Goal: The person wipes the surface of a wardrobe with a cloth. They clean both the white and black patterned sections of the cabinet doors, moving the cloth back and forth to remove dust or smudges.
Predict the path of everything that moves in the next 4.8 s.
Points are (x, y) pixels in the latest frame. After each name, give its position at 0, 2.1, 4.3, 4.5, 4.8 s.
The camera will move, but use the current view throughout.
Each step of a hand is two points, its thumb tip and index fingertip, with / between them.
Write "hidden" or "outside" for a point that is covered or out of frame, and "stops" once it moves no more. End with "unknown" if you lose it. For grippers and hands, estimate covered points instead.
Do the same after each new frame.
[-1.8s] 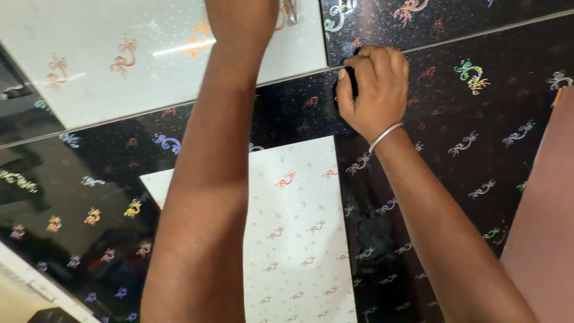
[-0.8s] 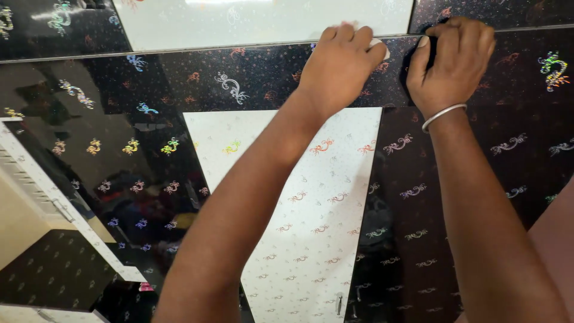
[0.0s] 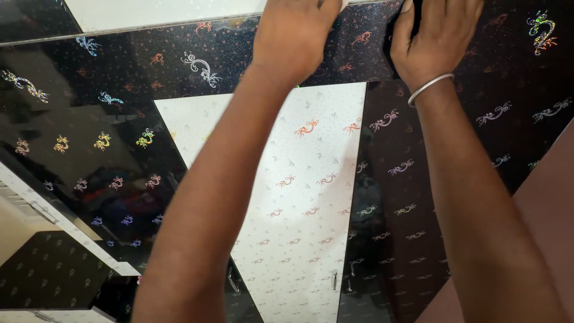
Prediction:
small white cloth: (343, 4) hidden (315, 61) (314, 54) (250, 26)
right hand: (416, 10)/outside (410, 13)/(412, 1) unknown

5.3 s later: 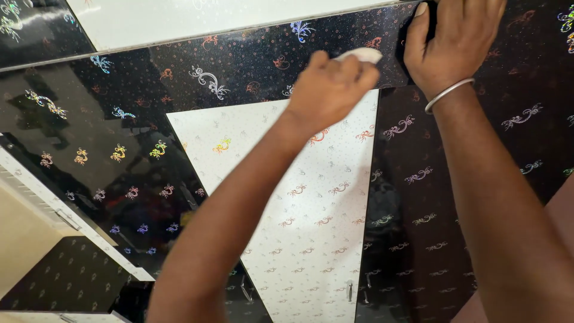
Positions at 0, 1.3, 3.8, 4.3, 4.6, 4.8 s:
small white cloth: (361, 57) (281, 28) hidden hidden hidden hidden
left hand: (356, 79)/(360, 72) (292, 48)/(284, 41) unknown
right hand: (431, 19)/outside (434, 22)/(436, 7) (426, 8)/outside (425, 10)/(429, 3) stops

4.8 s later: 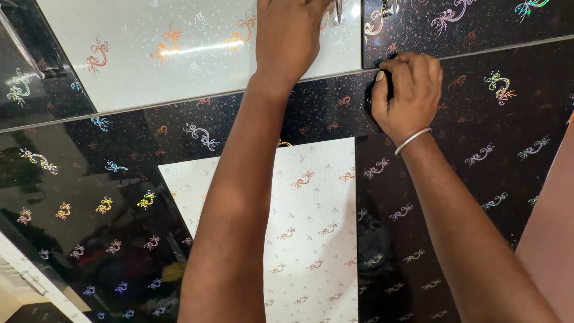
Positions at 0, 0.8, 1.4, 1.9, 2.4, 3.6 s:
small white cloth: hidden (345, 44) hidden hidden (310, 66) (318, 91)

